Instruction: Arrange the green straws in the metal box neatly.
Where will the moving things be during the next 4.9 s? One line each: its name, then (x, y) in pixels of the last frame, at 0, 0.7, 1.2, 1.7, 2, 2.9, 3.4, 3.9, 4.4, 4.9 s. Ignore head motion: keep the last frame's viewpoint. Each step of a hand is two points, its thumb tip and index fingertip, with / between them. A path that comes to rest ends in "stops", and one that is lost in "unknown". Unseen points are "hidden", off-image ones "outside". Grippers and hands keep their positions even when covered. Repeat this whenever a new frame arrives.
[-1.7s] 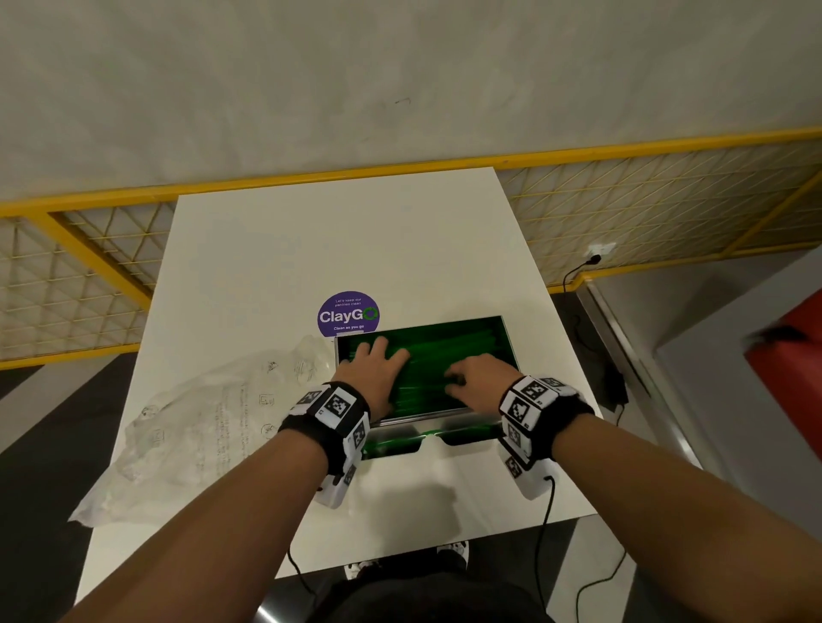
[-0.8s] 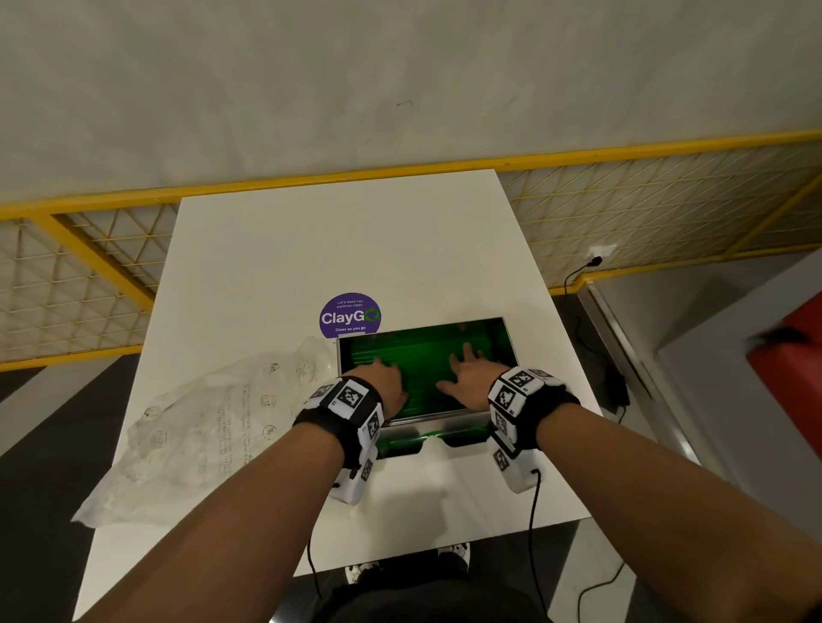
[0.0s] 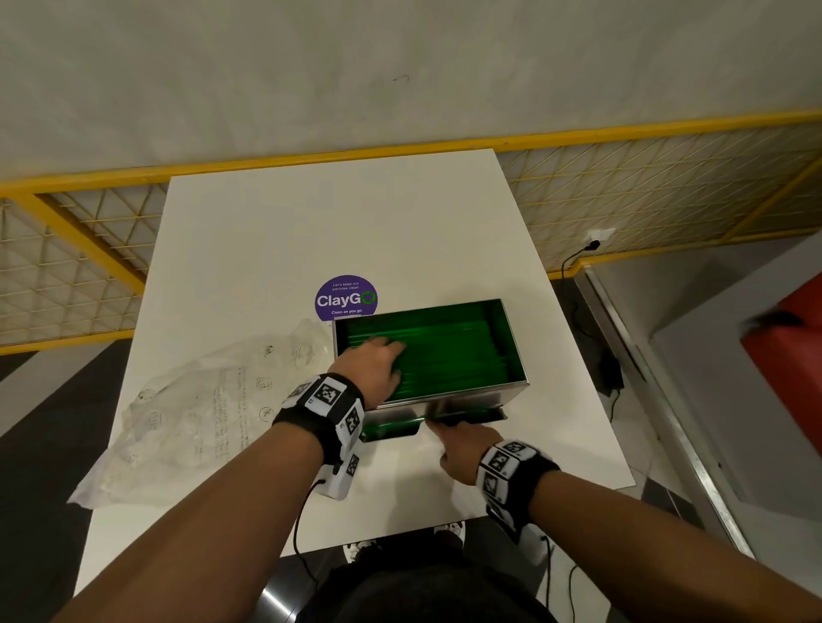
left hand: (399, 367)/(405, 337) (403, 358)/(407, 330) (398, 354)/(409, 334) (389, 389)/(407, 343) (391, 371)/(396, 331) (372, 357)/(385, 336) (386, 379)/(393, 352) (390, 380)/(393, 331) (408, 372)/(394, 347) (414, 370)/(398, 339)
right hand: (442, 454)/(427, 415) (433, 450)/(425, 405) (432, 443)/(433, 441) (446, 375)/(452, 358) (450, 372)/(460, 368) (469, 361)/(461, 345) (461, 372)/(448, 347) (448, 361)/(447, 333) (439, 367)/(443, 342) (437, 375)/(453, 355)

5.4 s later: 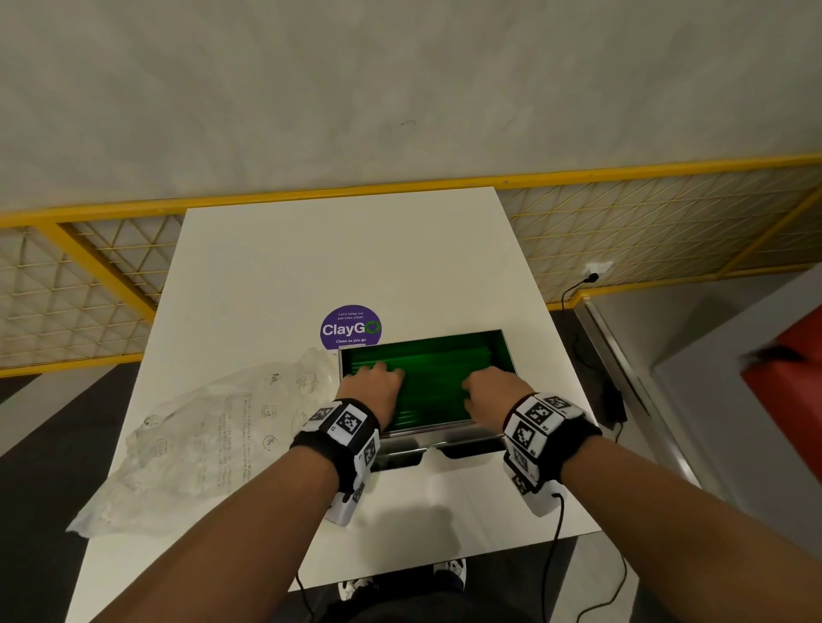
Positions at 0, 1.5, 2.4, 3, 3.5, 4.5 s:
left hand: (386, 401)/(393, 378) (408, 404)/(389, 401) (402, 400)/(392, 368) (402, 408)/(391, 408) (397, 410)/(389, 407) (404, 398)/(389, 367)
right hand: (473, 398)/(474, 402) (435, 409)/(457, 392) (454, 395)/(455, 372) (445, 404)/(440, 414) (453, 404)/(451, 382) (442, 395)/(449, 367)

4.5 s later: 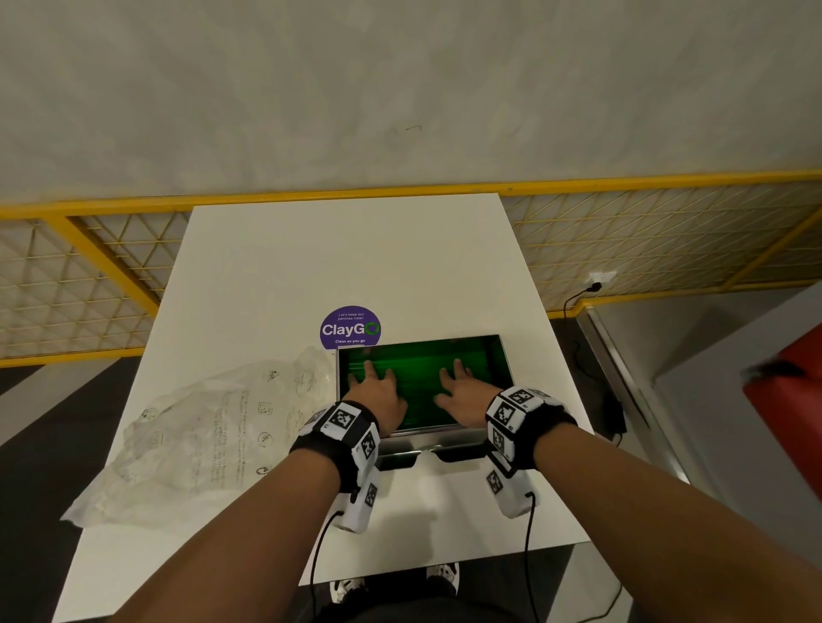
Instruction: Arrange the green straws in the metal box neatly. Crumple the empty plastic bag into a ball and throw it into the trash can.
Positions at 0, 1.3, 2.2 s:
clear plastic bag: (209, 435) (242, 440) (257, 472)
left hand: (400, 399)/(386, 368) (204, 458)/(134, 424) (263, 469)/(273, 446)
right hand: (437, 398)/(446, 371) (271, 498)/(293, 438) (264, 556)/(286, 456)

